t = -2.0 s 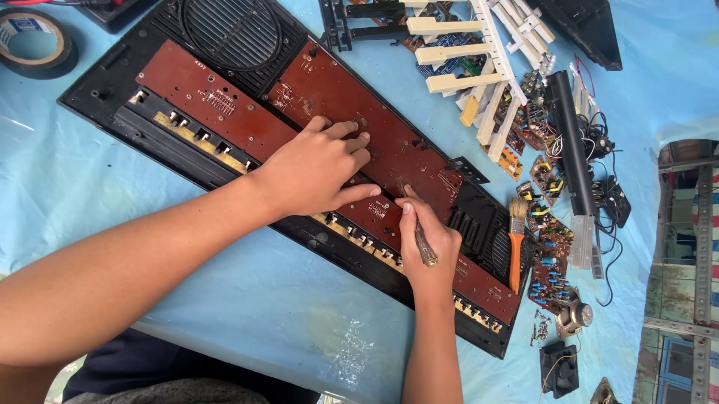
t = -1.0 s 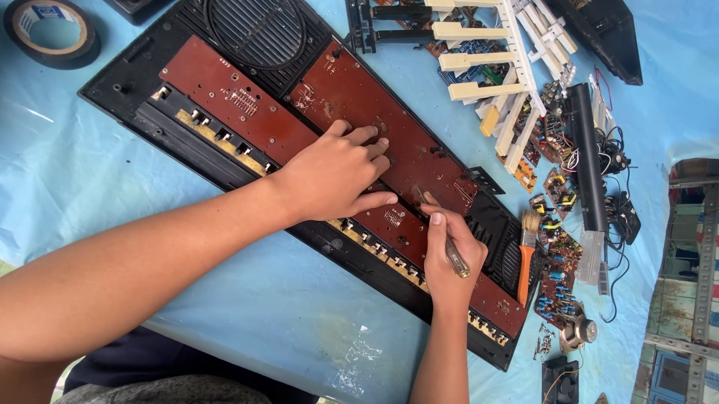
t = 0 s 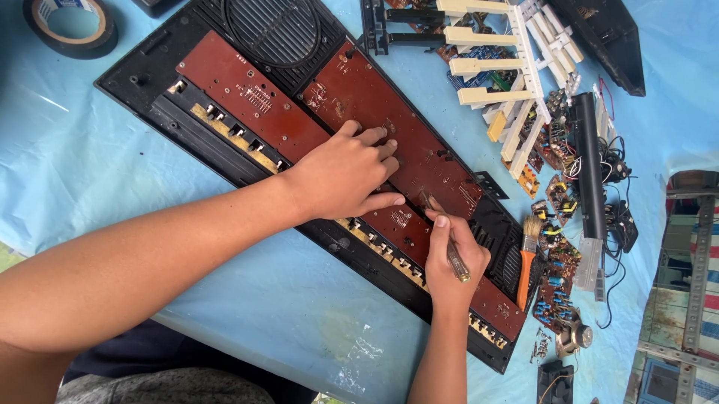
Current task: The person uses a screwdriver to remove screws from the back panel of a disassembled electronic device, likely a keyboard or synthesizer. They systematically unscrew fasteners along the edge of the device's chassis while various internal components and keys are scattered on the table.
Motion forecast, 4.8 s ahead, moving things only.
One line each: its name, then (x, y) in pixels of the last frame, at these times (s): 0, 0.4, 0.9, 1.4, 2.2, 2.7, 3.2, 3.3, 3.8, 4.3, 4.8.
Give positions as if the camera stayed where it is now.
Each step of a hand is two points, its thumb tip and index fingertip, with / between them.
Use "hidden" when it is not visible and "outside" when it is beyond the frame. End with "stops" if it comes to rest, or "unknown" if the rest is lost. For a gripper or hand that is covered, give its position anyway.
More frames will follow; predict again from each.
clear-handled screwdriver: (448, 242) (449, 244) (449, 243) (453, 244) (450, 243) (453, 241) (468, 245) (472, 248) (464, 250) stops
right hand: (450, 215)/(428, 214) (448, 217)/(428, 218) (449, 219)/(429, 220) (454, 216)/(431, 219) (446, 215)/(426, 219) (451, 214)/(430, 217) (463, 220)/(441, 230) (464, 223)/(443, 233) (459, 226)/(437, 231) (454, 224)/(434, 230) (463, 224)/(443, 227)

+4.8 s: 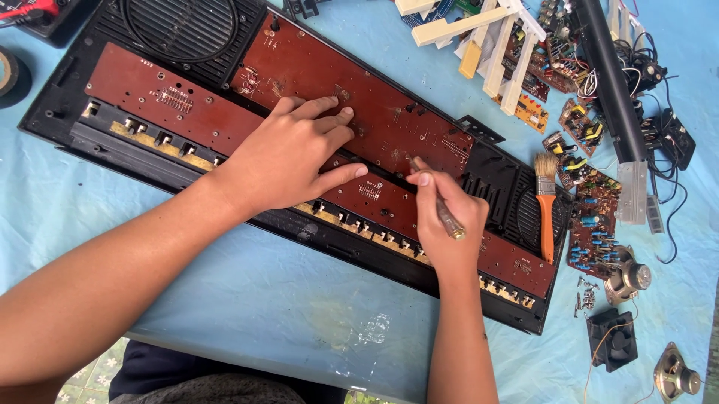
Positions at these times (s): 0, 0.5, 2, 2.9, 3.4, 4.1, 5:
black keyboard chassis with red circuit boards: (313, 157) (313, 157) (325, 157) (313, 165) (313, 165) (314, 155) (343, 210)
clear-handled screwdriver: (438, 202) (565, 277) (497, 205) (464, 186) (502, 166) (592, 307) outside
orange-handled paintbrush: (546, 203) (546, 203) (546, 203) (423, 165) (494, 155) (588, 285) (556, 364)
left hand: (364, 172)/(346, 142) (363, 176)/(350, 142) (344, 260)/(357, 188) (343, 262)/(359, 180) (345, 269)/(357, 182) (406, 104)/(373, 61) (495, 137)/(435, 92)
right hand: (430, 176)/(409, 184) (600, 296)/(557, 217) (477, 186)/(493, 190) (450, 188)/(437, 171) (506, 181)/(520, 173) (584, 311)/(592, 305) outside

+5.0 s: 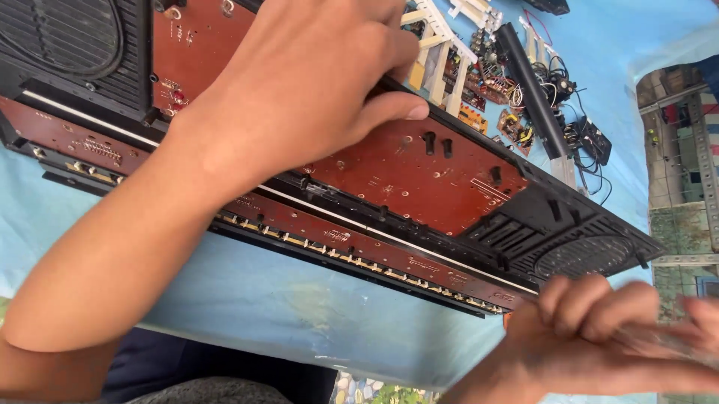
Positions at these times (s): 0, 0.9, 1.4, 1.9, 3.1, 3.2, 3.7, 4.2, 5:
black keyboard chassis with red circuit boards: (315, 174) (304, 176) (333, 184) (343, 185) (348, 186) (346, 187) (344, 183) (339, 186) (336, 186)
clear-handled screwdriver: (657, 340) (434, 293) (393, 287) (390, 283) (383, 283) (384, 284) (398, 293) (425, 381) (422, 283)
left hand: (420, 108)/(375, 78) (315, 156)/(355, 176) (378, 124)/(389, 150) (378, 122)/(392, 154) (379, 121)/(391, 160) (378, 120)/(391, 160) (382, 118)/(390, 160) (361, 137)/(383, 169) (389, 130)/(391, 157)
right hand: (711, 381)/(683, 301) (452, 335)/(459, 322) (380, 309)/(395, 296) (385, 293)/(393, 285) (373, 285)/(386, 279) (374, 286)/(389, 281) (389, 303)/(399, 287) (415, 386)/(423, 366) (420, 283)/(421, 274)

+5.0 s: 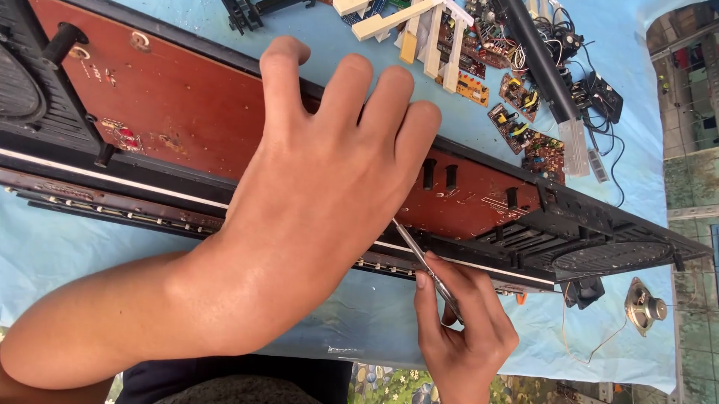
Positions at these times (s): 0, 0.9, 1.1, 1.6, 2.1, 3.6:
clear-handled screwdriver: (429, 273) (423, 285) (426, 282) (419, 276) (411, 263) (415, 249)
left hand: (378, 115)/(382, 146) (376, 119)/(383, 154) (374, 120)/(383, 154) (382, 115)/(384, 153) (372, 110)/(380, 148) (363, 114)/(381, 146)
right hand: (427, 273)/(427, 263) (415, 281)/(423, 271) (422, 281)/(428, 272) (407, 272)/(422, 272) (401, 261)/(415, 263) (410, 254)/(429, 262)

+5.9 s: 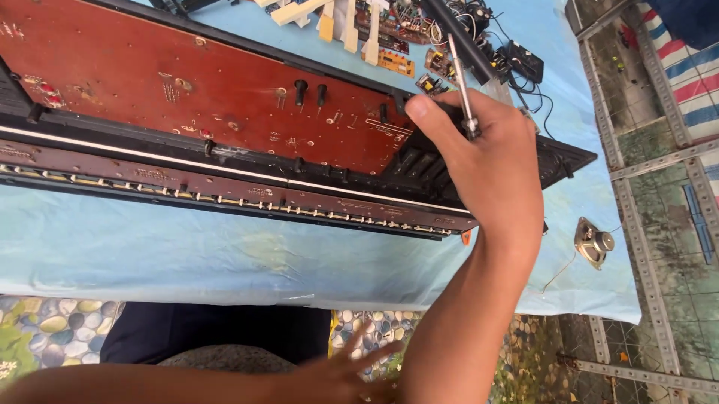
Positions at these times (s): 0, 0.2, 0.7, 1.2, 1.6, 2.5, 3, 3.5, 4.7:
black keyboard chassis with red circuit boards: (236, 135) (241, 142) (242, 126) (236, 116) (236, 121) (232, 126) (232, 128) stops
clear-handled screwdriver: (463, 90) (469, 106) (500, 266) (350, 202) (379, 211) (346, 94) (309, 129) (324, 122) (307, 113)
left hand: (372, 401)/(389, 380) (345, 294)/(353, 262) (330, 87)/(308, 75) (328, 91)/(301, 83) (283, 88)/(303, 84) (331, 81)/(288, 95) (326, 75)/(293, 95) (302, 78)/(296, 101) (313, 66)/(286, 97)
right hand: (414, 106)/(419, 124) (422, 118)/(429, 125) (488, 250)/(515, 250) (344, 220)/(363, 207) (377, 230)/(387, 217) (355, 72)/(338, 114) (313, 106)/(308, 140) (333, 112)/(319, 136) (316, 132)/(300, 130)

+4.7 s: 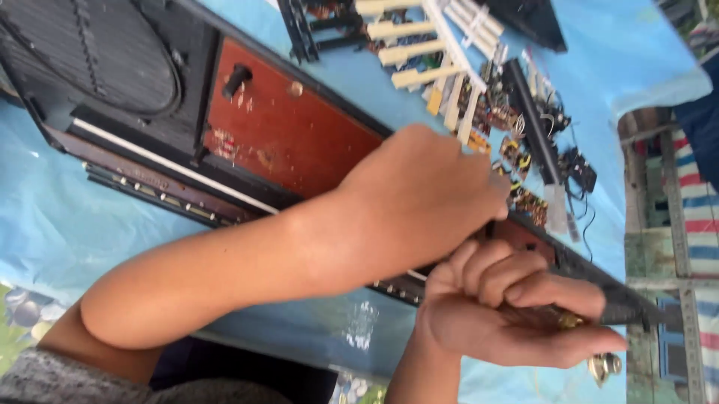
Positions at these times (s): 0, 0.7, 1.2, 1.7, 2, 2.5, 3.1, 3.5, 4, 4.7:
black keyboard chassis with red circuit boards: (371, 219) (366, 220) (365, 207) (371, 231) (364, 208) (378, 223) (399, 226) (398, 222) (400, 224) (392, 221)
clear-handled screwdriver: (556, 318) (561, 364) (537, 321) (542, 327) (537, 327) (465, 306) (437, 305) (433, 302) (430, 300) (418, 294)
left hand: (478, 186)/(445, 210) (474, 199)/(461, 208) (486, 198)/(462, 196) (486, 203)/(459, 201) (488, 196)/(454, 199) (493, 217)/(448, 197) (500, 225)/(448, 199) (496, 216)/(446, 199) (496, 217)/(448, 202) (481, 206)/(436, 199)
right hand: (589, 366)/(527, 316) (604, 391)/(558, 323) (585, 390)/(567, 324) (578, 369)/(519, 321) (580, 380)/(533, 329) (562, 394)/(506, 386) (439, 317)/(445, 299) (432, 306)/(438, 297) (438, 304)/(440, 294) (428, 307)/(429, 295)

